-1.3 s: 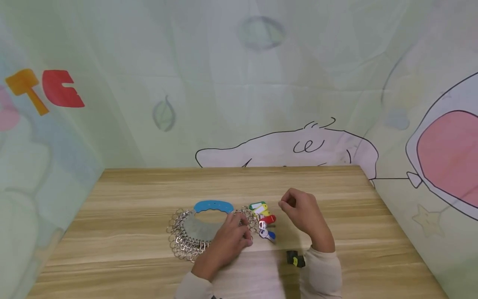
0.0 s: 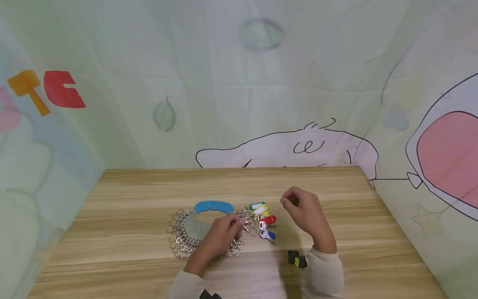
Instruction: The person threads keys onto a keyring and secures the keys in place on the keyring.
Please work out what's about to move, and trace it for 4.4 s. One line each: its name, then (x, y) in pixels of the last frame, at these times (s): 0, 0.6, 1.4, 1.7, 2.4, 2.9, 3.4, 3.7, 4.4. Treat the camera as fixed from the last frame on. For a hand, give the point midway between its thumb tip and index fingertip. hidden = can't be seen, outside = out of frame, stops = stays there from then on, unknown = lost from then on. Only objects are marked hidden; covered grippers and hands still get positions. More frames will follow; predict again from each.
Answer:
right hand: (273, 199) (272, 200) (272, 200) (272, 200) (273, 199) (274, 199) (280, 196) (296, 195) (297, 215)

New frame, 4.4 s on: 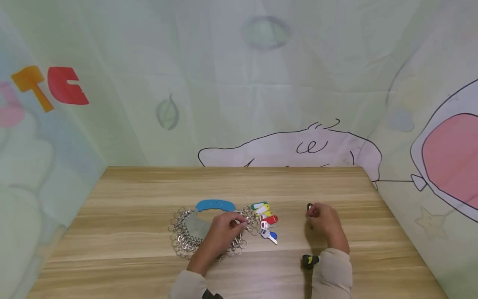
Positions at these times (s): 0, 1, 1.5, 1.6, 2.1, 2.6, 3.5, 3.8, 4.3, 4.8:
key with black tag: (310, 211) (306, 210) (317, 197) (317, 198) (305, 199) (262, 217) (255, 222) stops
right hand: (300, 216) (301, 203) (308, 189) (310, 189) (293, 187) (251, 210) (245, 219) stops

